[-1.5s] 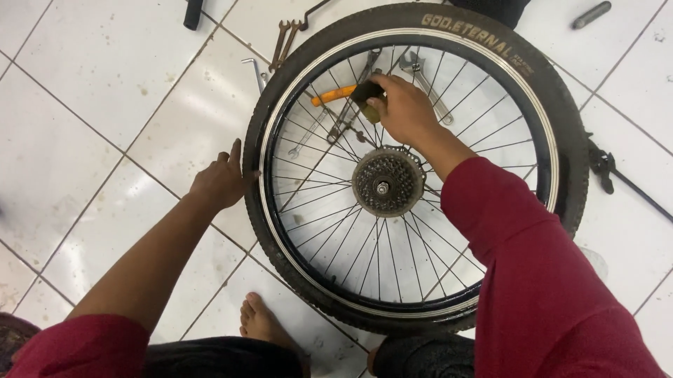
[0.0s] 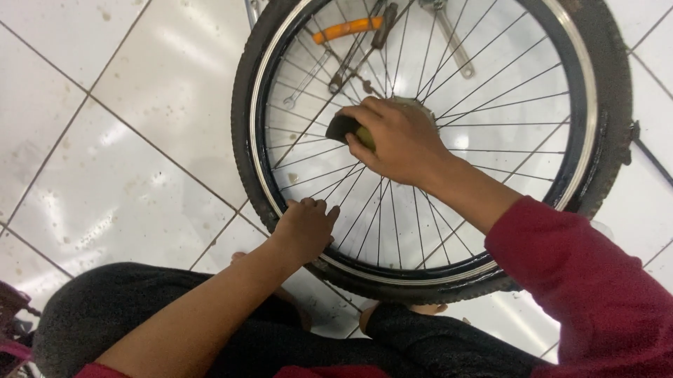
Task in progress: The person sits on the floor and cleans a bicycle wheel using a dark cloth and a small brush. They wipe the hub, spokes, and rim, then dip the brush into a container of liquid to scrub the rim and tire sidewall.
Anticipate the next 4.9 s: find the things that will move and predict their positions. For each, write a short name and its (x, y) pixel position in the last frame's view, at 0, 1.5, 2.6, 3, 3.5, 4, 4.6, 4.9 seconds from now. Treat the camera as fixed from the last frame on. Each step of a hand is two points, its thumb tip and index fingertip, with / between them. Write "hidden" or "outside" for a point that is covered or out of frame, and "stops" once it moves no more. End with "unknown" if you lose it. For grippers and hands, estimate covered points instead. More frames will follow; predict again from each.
bicycle wheel with black tire: (410, 131) (397, 140) (399, 140) stops
yellow and dark green scrub sponge: (348, 130) (330, 187) (332, 189) (305, 222) (301, 228) (327, 178) (370, 190) (376, 195)
left hand: (329, 240)/(330, 214) (298, 269)/(309, 240) (294, 277)/(308, 246) (295, 275)/(304, 249) (292, 278)/(295, 253) (292, 276)/(302, 250) (291, 176)/(294, 159) (322, 169)/(328, 132)
right hand: (350, 138)/(344, 116) (337, 197)/(334, 186) (339, 195)/(339, 186) (309, 218)/(308, 210) (304, 222)/(300, 215) (335, 188)/(332, 179) (368, 208)/(367, 199) (373, 210)/(365, 190)

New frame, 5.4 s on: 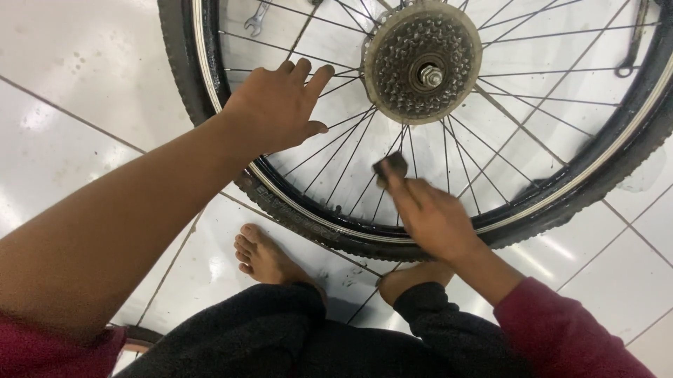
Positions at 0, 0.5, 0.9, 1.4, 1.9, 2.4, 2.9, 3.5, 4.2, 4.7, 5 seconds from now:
bicycle wheel with black tire: (422, 63) (424, 62) (429, 65) (419, 67) (418, 69) (417, 71) (412, 66) (412, 72) (409, 72) (409, 75) (404, 73)
yellow and dark green scrub sponge: (390, 169) (357, 198) (357, 203) (353, 164) (364, 170) (346, 217) (339, 192) (351, 199) (350, 176) (414, 156) (418, 187)
left hand: (325, 127)/(323, 70) (326, 125)/(322, 69) (331, 127)/(325, 69) (326, 132)/(319, 72) (309, 196)/(304, 144) (276, 190)/(281, 146) (293, 165)/(307, 136) (294, 162)/(309, 136) (289, 161)/(311, 133) (294, 165)/(308, 139) (296, 166)/(310, 139)
right hand: (400, 192)/(384, 169) (363, 222)/(349, 198) (360, 228)/(348, 198) (345, 190)/(342, 164) (356, 199)/(354, 167) (345, 222)/(351, 215) (333, 219)/(330, 200) (347, 224)/(346, 206) (353, 211)/(344, 191) (404, 197)/(404, 177) (413, 216)/(407, 192)

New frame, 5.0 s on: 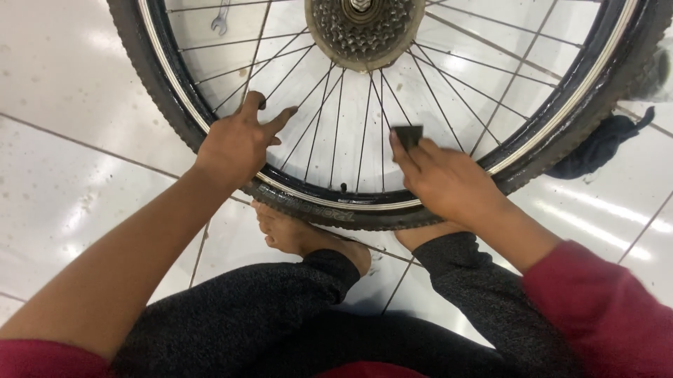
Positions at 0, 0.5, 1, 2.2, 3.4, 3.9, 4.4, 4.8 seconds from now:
bicycle wheel with black tire: (365, 19) (359, 10) (362, 9) (361, 5) outside stops
yellow and dark green scrub sponge: (407, 136) (379, 96) (391, 147) (373, 72) (376, 73) (362, 75) (337, 89) (374, 71)
right hand: (408, 170)/(397, 145) (374, 126)/(380, 84) (385, 158)/(409, 157) (367, 81)/(372, 56) (385, 104)/(372, 78) (363, 88)/(359, 74) (355, 101)/(337, 97) (363, 88)/(381, 63)

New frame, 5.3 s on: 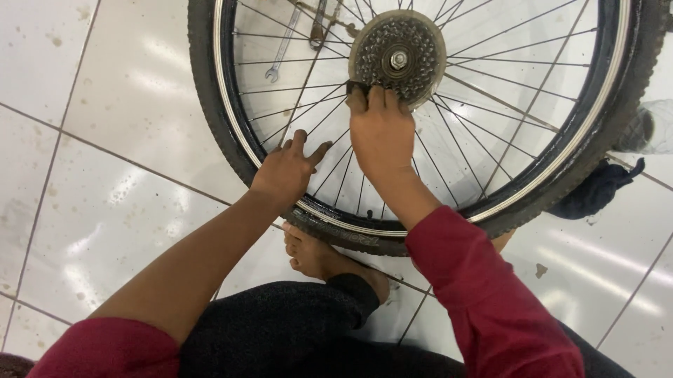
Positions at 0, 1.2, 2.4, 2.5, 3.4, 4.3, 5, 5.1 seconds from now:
yellow and dark green scrub sponge: (356, 91) (461, 95) (447, 61) (449, 77) (496, 83) (427, 15) (458, 29) (450, 77)
left hand: (315, 172)/(323, 150) (312, 170)/(326, 148) (295, 172)/(327, 144) (300, 171)/(327, 145) (312, 167)/(321, 148) (277, 171)/(319, 137) (309, 159)/(316, 141) (310, 159)/(316, 142)
right hand: (354, 100)/(359, 96) (450, 104)/(459, 92) (449, 82)/(446, 67) (447, 100)/(444, 88) (506, 91)/(502, 86) (453, 43)/(432, 13) (462, 58)/(456, 47) (456, 96)/(445, 88)

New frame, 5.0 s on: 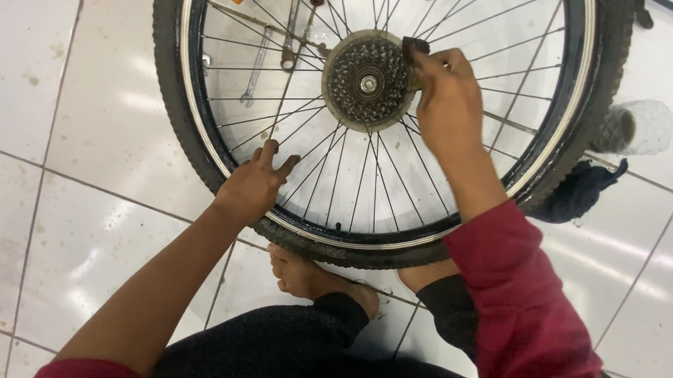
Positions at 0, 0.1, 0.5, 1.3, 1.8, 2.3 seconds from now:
yellow and dark green scrub sponge: (415, 49) (413, 97) (373, 149) (377, 172) (364, 165) (356, 198)
right hand: (422, 77)/(416, 67) (419, 115)/(409, 107) (387, 168)/(372, 158) (392, 189)/(378, 186) (368, 188)/(363, 171) (372, 215)/(358, 208)

